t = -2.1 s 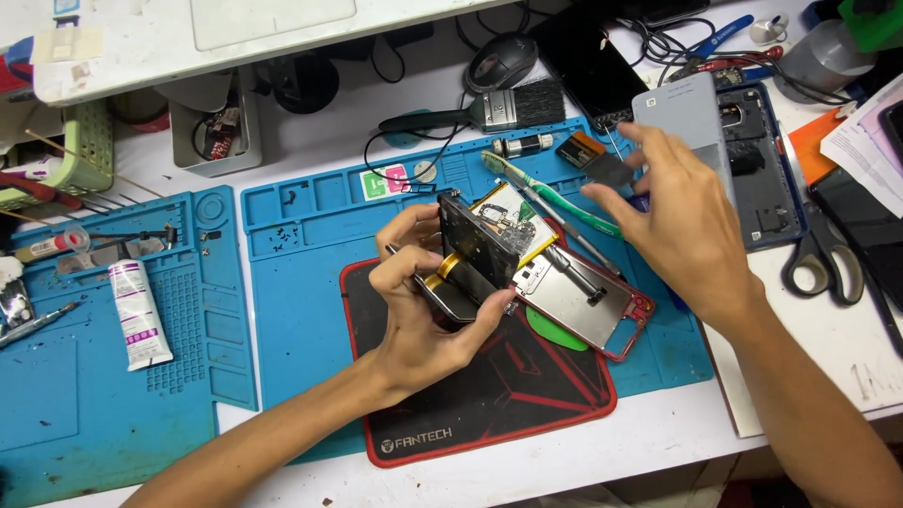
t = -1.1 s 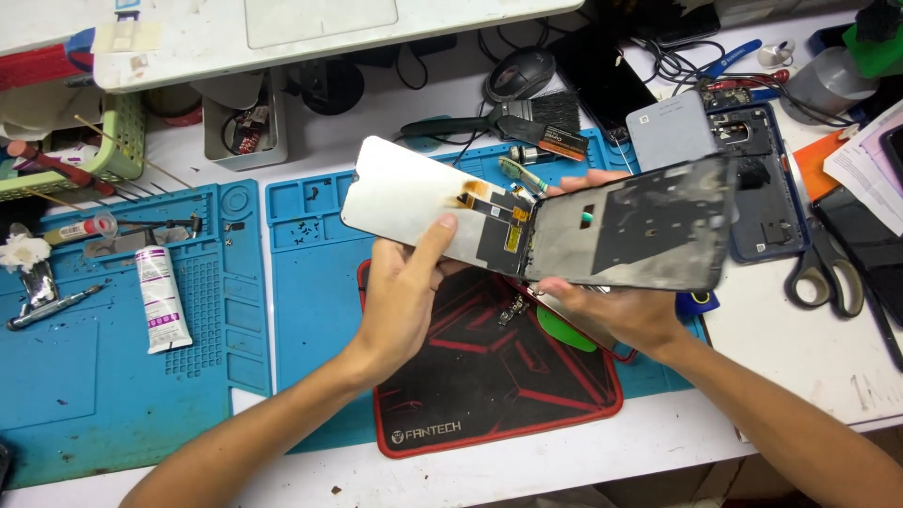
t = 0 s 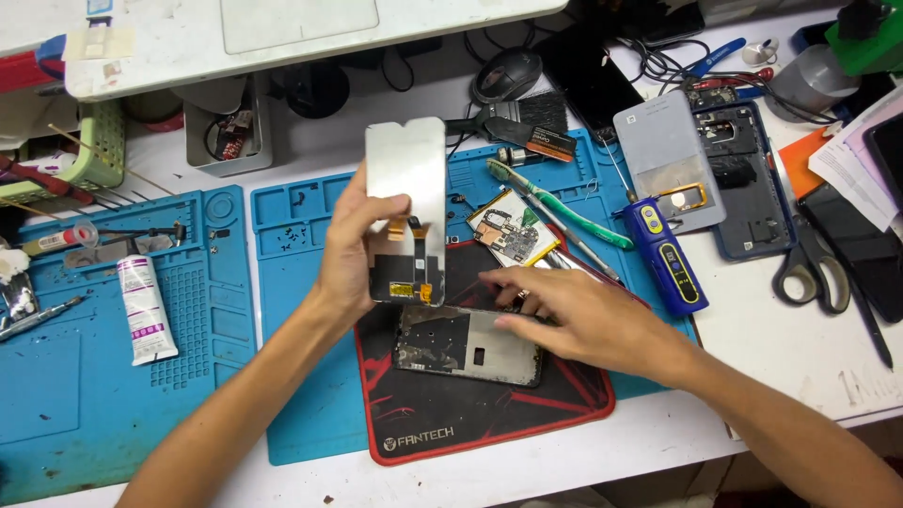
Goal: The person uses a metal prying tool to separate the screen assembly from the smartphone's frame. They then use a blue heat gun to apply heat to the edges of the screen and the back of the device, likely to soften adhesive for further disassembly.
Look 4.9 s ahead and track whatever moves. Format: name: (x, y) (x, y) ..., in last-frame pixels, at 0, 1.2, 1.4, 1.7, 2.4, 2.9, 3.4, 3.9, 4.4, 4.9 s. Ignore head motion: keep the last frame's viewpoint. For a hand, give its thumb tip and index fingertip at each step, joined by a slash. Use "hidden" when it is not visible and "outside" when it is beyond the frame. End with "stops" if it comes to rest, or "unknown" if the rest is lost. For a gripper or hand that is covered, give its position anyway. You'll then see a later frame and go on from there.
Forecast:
phone screen panel with orange flex cable: (406, 212) (407, 282) (408, 284) (403, 285) (397, 286) (398, 287) (396, 284) (393, 281) (391, 275) (410, 254)
blue electric tool with metal rod tip: (665, 255) (622, 247) (578, 262) (573, 243) (565, 257) (559, 262) (547, 273) (537, 288) (543, 269) (560, 252)
left hand: (405, 199)/(414, 159) (429, 223)/(425, 222) (435, 227)/(444, 227) (429, 227)/(433, 229) (430, 230)/(426, 240) (429, 230)/(419, 240) (424, 223)/(407, 228) (416, 215)/(404, 227) (401, 210)/(398, 212) (416, 197)/(411, 191)
right hand: (507, 321)/(491, 280) (610, 278)/(607, 226) (560, 283)/(567, 243) (562, 259)/(561, 242) (551, 282)/(551, 235) (543, 288)/(546, 238) (535, 296)/(536, 250) (525, 307)/(524, 268) (532, 290)/(534, 247) (542, 278)/(552, 227)

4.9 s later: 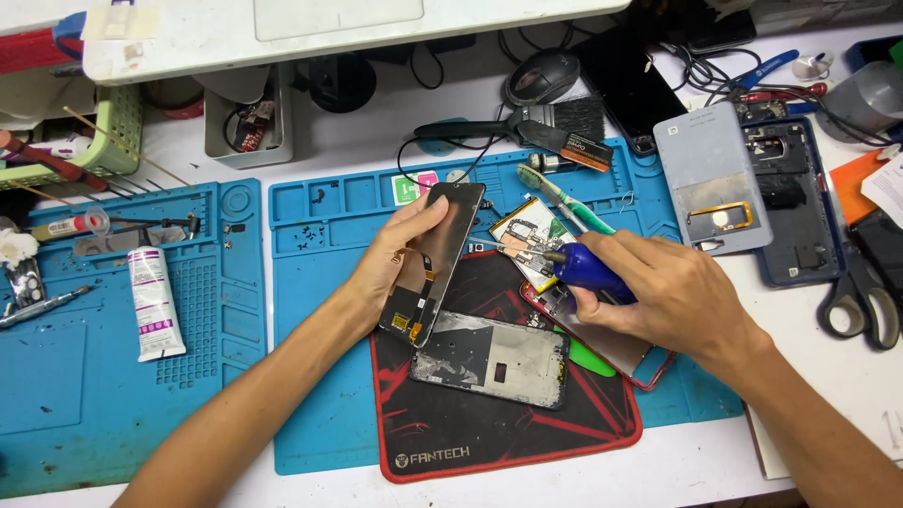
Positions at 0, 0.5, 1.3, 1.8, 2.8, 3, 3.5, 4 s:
phone screen panel with orange flex cable: (432, 264) (428, 264) (427, 261) (425, 257) (429, 241) (422, 220) (431, 225) (412, 212)
blue electric tool with metal rod tip: (595, 272) (581, 285) (588, 281) (565, 308) (572, 312) (614, 274) (603, 292) (594, 302)
left hand: (444, 206)/(434, 197) (443, 207)/(446, 208) (440, 198)/(445, 202) (438, 195)/(439, 212) (426, 186)/(437, 179) (417, 177)/(422, 158) (437, 189)/(437, 150) (414, 174)/(409, 140)
right hand: (572, 297)/(586, 244) (562, 307)/(573, 258) (566, 307)/(578, 255) (548, 329)/(553, 280) (555, 336)/(561, 291) (589, 302)/(604, 251) (588, 325)/(591, 262) (587, 325)/(590, 275)

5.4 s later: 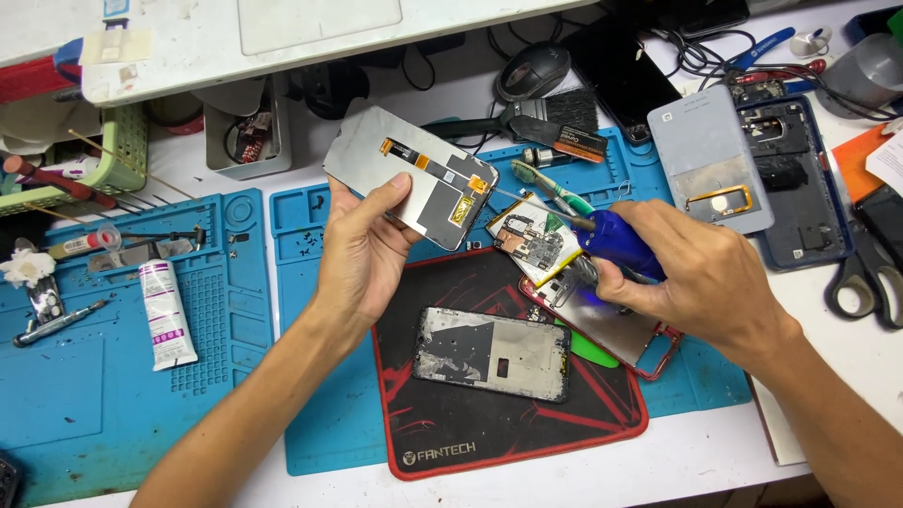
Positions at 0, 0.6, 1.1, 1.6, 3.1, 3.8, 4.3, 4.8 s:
phone screen panel with orange flex cable: (411, 176) (409, 178) (414, 179) (418, 180) (415, 181) (417, 185) (438, 192) (515, 210)
blue electric tool with metal rod tip: (621, 246) (615, 253) (610, 260) (609, 261) (594, 274) (590, 282) (612, 284) (631, 269)
left hand: (402, 183)/(368, 140) (400, 183)/(363, 139) (404, 185)/(373, 144) (406, 187)/(380, 148) (406, 187)/(382, 151) (409, 190)/(388, 155) (417, 198)/(404, 154) (400, 191)/(467, 166)
right hand: (594, 271)/(615, 214) (589, 281)/(607, 222) (583, 289)/(599, 232) (583, 291)/(599, 232) (573, 297)/(586, 242) (569, 306)/(582, 254) (605, 308)/(574, 276) (624, 266)/(578, 239)

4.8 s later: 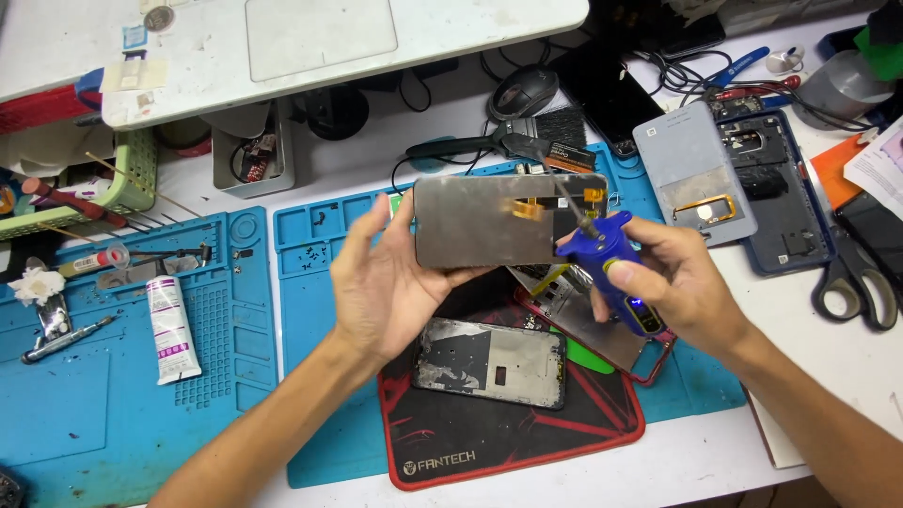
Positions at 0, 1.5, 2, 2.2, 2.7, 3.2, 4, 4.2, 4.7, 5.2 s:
phone screen panel with orange flex cable: (505, 220) (420, 289) stops
blue electric tool with metal rod tip: (617, 274) (599, 261) (600, 264) (594, 272) (594, 271) (590, 274) (593, 271) (590, 271) (570, 288) (567, 294)
left hand: (396, 204)/(459, 181) (441, 236)/(459, 218) (444, 240)/(457, 223) (444, 240)/(458, 218) (440, 237)/(456, 222) (441, 237)/(454, 227) (440, 226)/(455, 227) (444, 231)/(462, 225) (439, 231)/(458, 222) (436, 230)/(451, 225)
right hand: (609, 271)/(567, 248) (576, 284)/(578, 232) (579, 286)/(577, 235) (575, 290)/(573, 240) (572, 290)/(571, 239) (570, 294)/(568, 244) (570, 294)/(571, 242) (567, 291)/(569, 241) (555, 304)/(551, 261) (550, 313)/(546, 268)

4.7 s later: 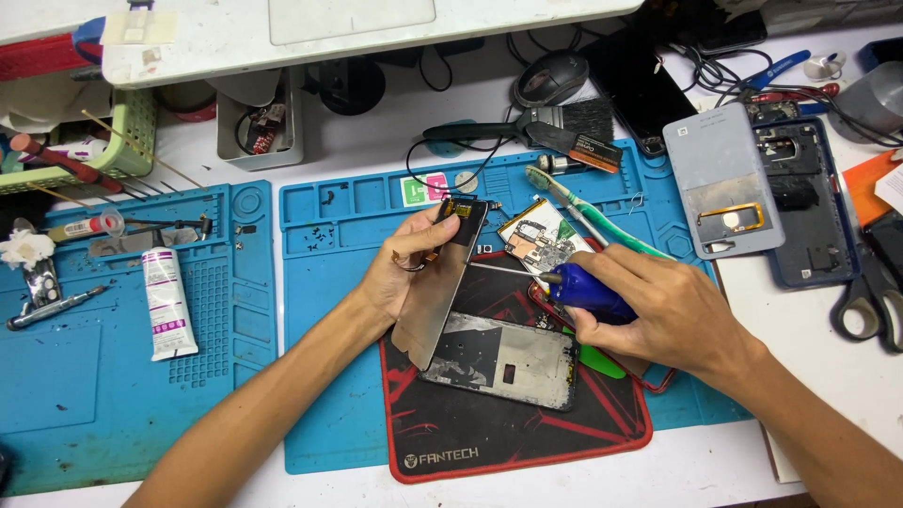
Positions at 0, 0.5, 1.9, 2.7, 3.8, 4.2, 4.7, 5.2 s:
phone screen panel with orange flex cable: (439, 282) (438, 280) (437, 281) (438, 281) (456, 240) (451, 233) (452, 217) (449, 216)
blue electric tool with metal rod tip: (591, 292) (588, 299) (585, 300) (590, 291) (592, 291) (583, 309) (643, 261) (644, 269)
left hand: (460, 223)/(479, 215) (456, 221)/(471, 217) (455, 221)/(470, 218) (455, 222)/(469, 216) (456, 220)/(464, 182) (450, 213)/(449, 180) (450, 208)/(443, 192) (446, 208)/(441, 189)
right hand: (574, 307)/(574, 263) (568, 317)/(567, 270) (567, 318)/(567, 273) (571, 307)/(577, 260) (572, 308)/(576, 258) (566, 327)/(566, 278) (619, 284)/(622, 230) (622, 294)/(623, 235)

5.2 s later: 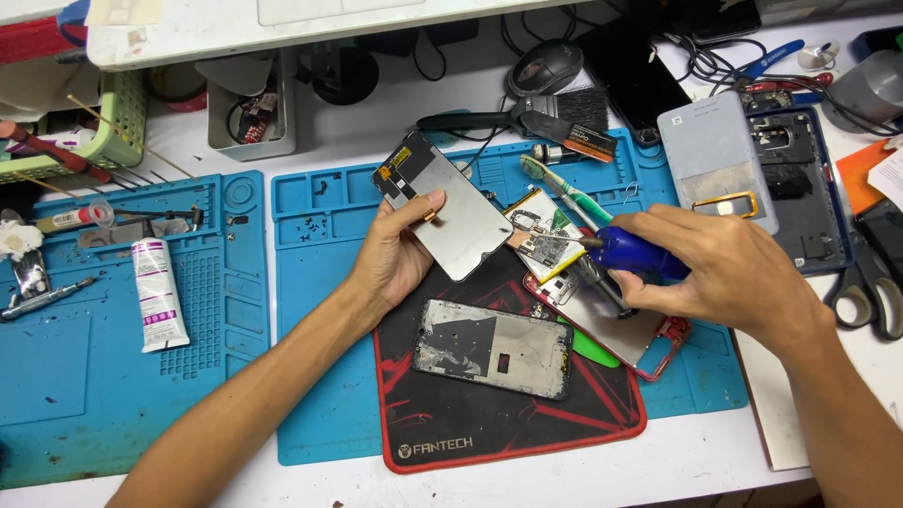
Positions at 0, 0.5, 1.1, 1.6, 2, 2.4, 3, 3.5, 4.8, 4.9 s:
phone screen panel with orange flex cable: (443, 205) (441, 207) (437, 208) (438, 209) (438, 210) (437, 210) (438, 210) (438, 209) (441, 206) (435, 187)
blue electric tool with metal rod tip: (638, 257) (645, 255) (643, 260) (640, 265) (636, 268) (628, 276) (639, 267) (628, 274) (583, 298) (600, 284)
left hand: (440, 196)/(435, 178) (437, 197)/(425, 205) (434, 198)/(430, 206) (434, 198)/(428, 207) (435, 199)/(433, 196) (435, 198)/(436, 188) (434, 199)/(434, 200) (435, 198)/(431, 203) (442, 195)/(440, 181) (439, 182)/(436, 164)
right hand: (616, 282)/(617, 223) (621, 277)/(622, 222) (622, 288)/(623, 225) (622, 296)/(623, 229) (616, 295)/(616, 237) (609, 303)/(609, 236) (619, 297)/(619, 235) (608, 305)/(611, 235) (570, 314)/(568, 267) (581, 307)/(584, 257)

